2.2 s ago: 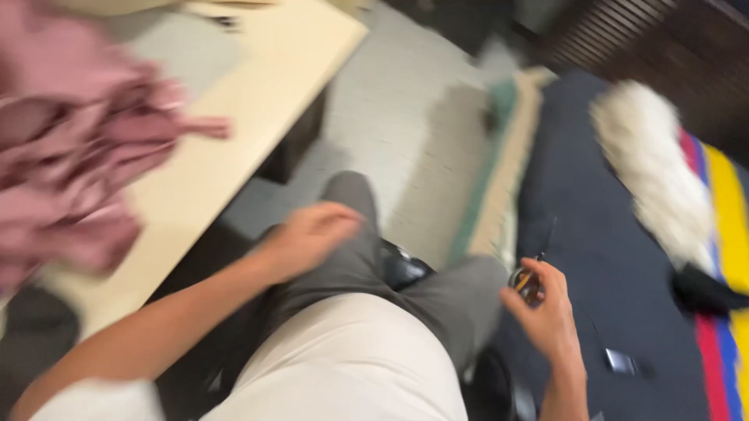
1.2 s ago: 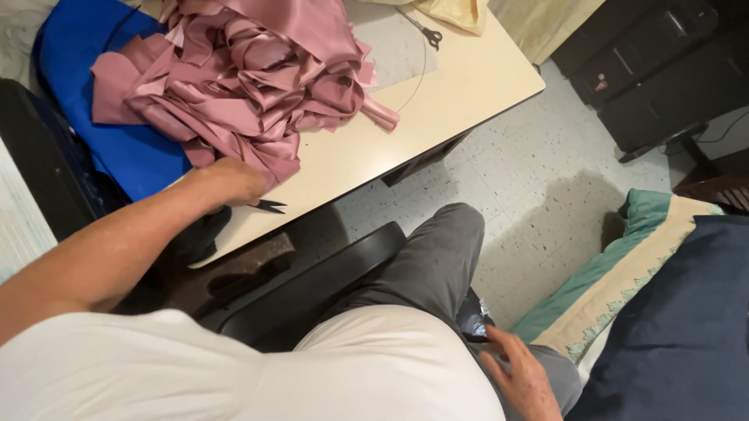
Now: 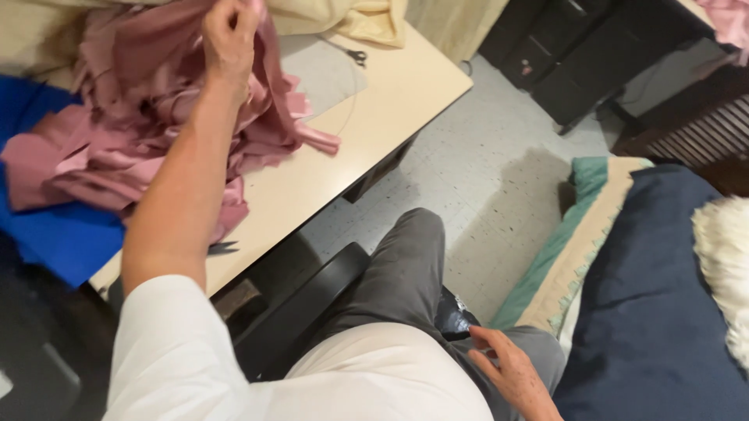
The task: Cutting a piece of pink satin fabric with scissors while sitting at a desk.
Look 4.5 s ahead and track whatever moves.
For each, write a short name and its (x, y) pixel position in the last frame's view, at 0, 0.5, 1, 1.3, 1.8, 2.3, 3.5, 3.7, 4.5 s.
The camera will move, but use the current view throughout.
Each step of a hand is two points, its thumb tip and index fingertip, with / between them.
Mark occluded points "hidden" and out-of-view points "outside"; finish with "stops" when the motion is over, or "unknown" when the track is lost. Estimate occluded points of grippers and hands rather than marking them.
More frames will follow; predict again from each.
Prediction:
long pink satin fabric strip: (252, 58) (582, 117) outside (660, 401) (631, 373) outside (652, 363) (642, 359) (696, 342)
left hand: (254, 6)/(249, 22) (593, 140)/(587, 149) outside (695, 333)/(703, 342) (600, 319)/(600, 315) (517, 366)/(502, 361) (559, 345)/(575, 330) (554, 357)/(573, 340) (680, 291)/(692, 296)
right hand: (473, 354)/(475, 329) (503, 354)/(508, 331) outside/(691, 393) (693, 419)/(691, 395) (722, 391)/(690, 353) outside (649, 355)/(629, 332) (632, 346)/(615, 327) (549, 335)/(553, 308)

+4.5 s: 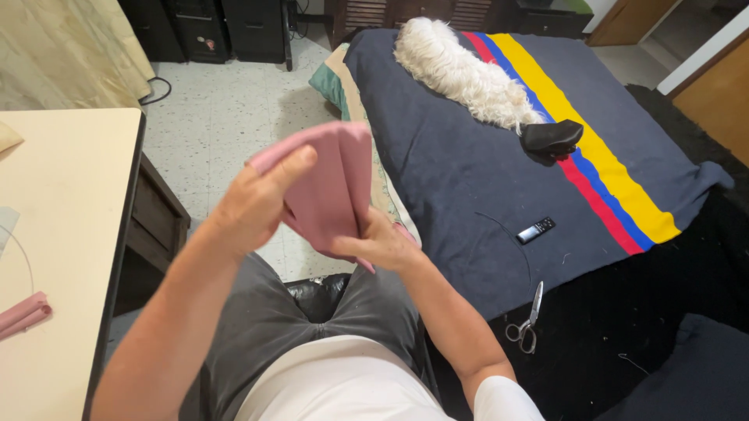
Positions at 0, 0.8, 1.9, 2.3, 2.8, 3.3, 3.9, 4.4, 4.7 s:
long pink satin fabric strip: (328, 187) (339, 221) (306, 182) (321, 177) (326, 187) (317, 226) (330, 243) (334, 234) (341, 239)
left hand: (309, 155)/(334, 142) (318, 203)/(342, 186) (264, 101)/(295, 93) (293, 106)/(323, 96) (293, 128)/(335, 125) (261, 157)/(311, 165) (300, 215)/(317, 214) (244, 177)/(253, 171) (293, 215)/(313, 237)
right hand: (335, 245)/(329, 220) (373, 193)/(353, 194) (342, 234)/(334, 233) (337, 216)/(336, 208) (329, 247)/(324, 231) (340, 227)/(329, 223) (348, 203)/(336, 203) (354, 198)/(341, 200) (345, 201)/(335, 200)

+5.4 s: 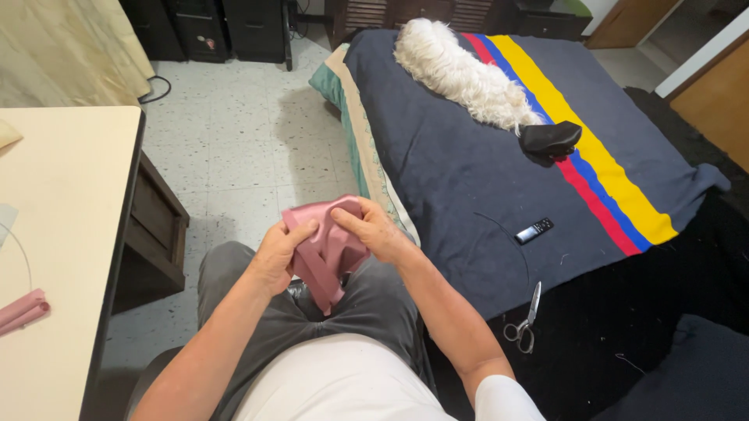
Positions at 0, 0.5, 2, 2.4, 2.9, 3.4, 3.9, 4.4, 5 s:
long pink satin fabric strip: (324, 243) (296, 232) (324, 247) (317, 241) (350, 224) (344, 229) (344, 241) (335, 223) (345, 229)
left hand: (311, 223)/(321, 215) (286, 204)/(290, 205) (311, 219)/(314, 213) (307, 215)/(309, 207) (308, 217)/(340, 245) (306, 220)/(331, 200) (280, 213)/(336, 209) (303, 222)/(297, 222) (309, 222)/(351, 230)
right hand: (337, 213)/(330, 214) (333, 231)/(323, 216) (346, 206)/(329, 204) (334, 213)/(330, 207) (362, 186)/(351, 186) (357, 195)/(350, 192) (356, 198)/(349, 198) (374, 180)/(365, 178) (365, 191)/(357, 190)

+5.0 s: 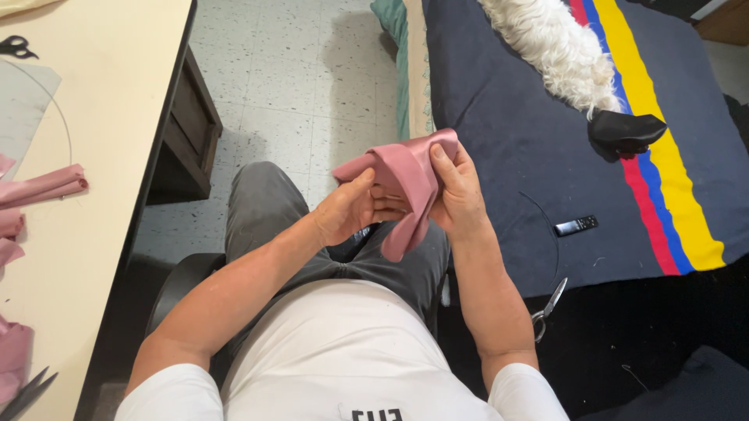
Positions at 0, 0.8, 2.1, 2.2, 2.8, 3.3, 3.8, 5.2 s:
long pink satin fabric strip: (405, 181) (389, 182) (369, 179) (366, 175) (361, 172) (433, 169) (395, 182) (367, 178)
left hand: (371, 165)/(409, 184) (370, 190)/(380, 197) (350, 144)/(361, 159) (345, 139)/(358, 153) (327, 117)/(342, 127) (382, 190)/(392, 201) (377, 181)/(393, 187) (347, 148)/(363, 152)
right hand: (438, 146)/(429, 142) (408, 150)/(401, 148) (385, 163)/(394, 138) (378, 169)/(394, 141) (375, 189)/(362, 186) (507, 118)/(506, 118) (443, 131)/(428, 134) (398, 164)/(408, 134)

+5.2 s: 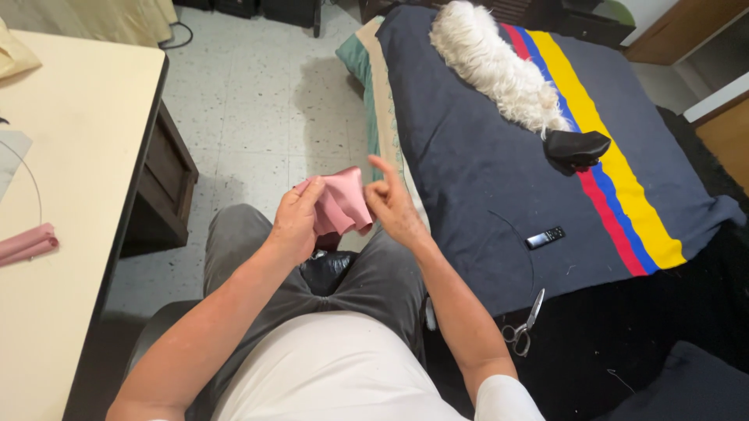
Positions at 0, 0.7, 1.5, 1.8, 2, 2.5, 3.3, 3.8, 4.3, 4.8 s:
long pink satin fabric strip: (339, 205) (359, 214) (389, 228) (386, 216) (393, 202) (374, 222) (351, 209) (337, 198) (335, 201) (328, 207)
left hand: (317, 179)/(333, 181) (342, 188)/(362, 192) (374, 230)/(382, 193) (355, 221)/(348, 221) (356, 203)/(335, 210) (343, 204)/(382, 200) (341, 187)/(354, 175) (327, 185)/(337, 164) (323, 186)/(336, 166) (319, 194)/(330, 170)
right hand: (368, 190)/(374, 161) (379, 178)/(374, 159) (387, 180)/(377, 171) (394, 175)/(387, 167) (422, 161)/(417, 151) (387, 183)/(379, 174) (371, 186)/(372, 161) (373, 183)/(366, 165) (371, 186)/(367, 164) (357, 205)/(360, 163)

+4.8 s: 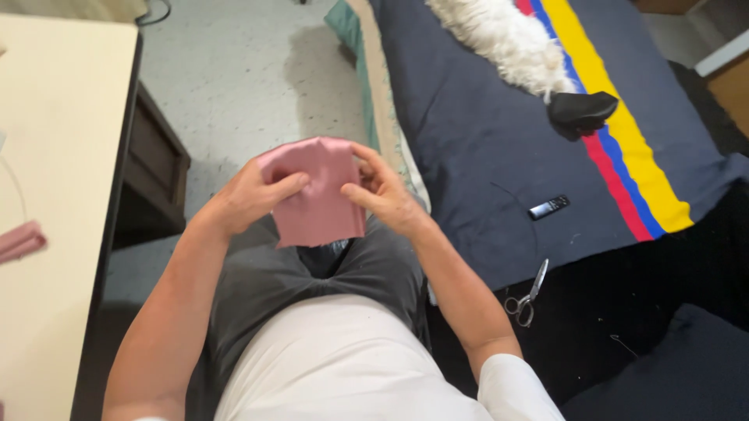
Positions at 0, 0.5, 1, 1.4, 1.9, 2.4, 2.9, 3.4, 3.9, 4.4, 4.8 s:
long pink satin fabric strip: (316, 193) (314, 196) (316, 198) (318, 192) (320, 189) (320, 191) (327, 192) (347, 190) (344, 189) (331, 183) (331, 184)
left hand: (304, 180)/(316, 154) (308, 189)/(316, 155) (308, 189)/(320, 158) (305, 186)/(319, 155) (311, 187)/(324, 158) (314, 173)/(327, 151) (303, 154)/(329, 164) (313, 159)/(330, 174) (321, 167)/(339, 167) (301, 154)/(309, 161) (304, 157)/(312, 164)
right hand: (346, 189)/(347, 144) (344, 192)/(334, 175) (354, 190)/(344, 154) (365, 174)/(351, 161) (368, 171)/(347, 169) (351, 168)/(348, 165) (356, 164)/(350, 157) (376, 156)/(368, 156) (375, 154)/(373, 157) (365, 155)/(367, 152) (369, 155)/(374, 145)

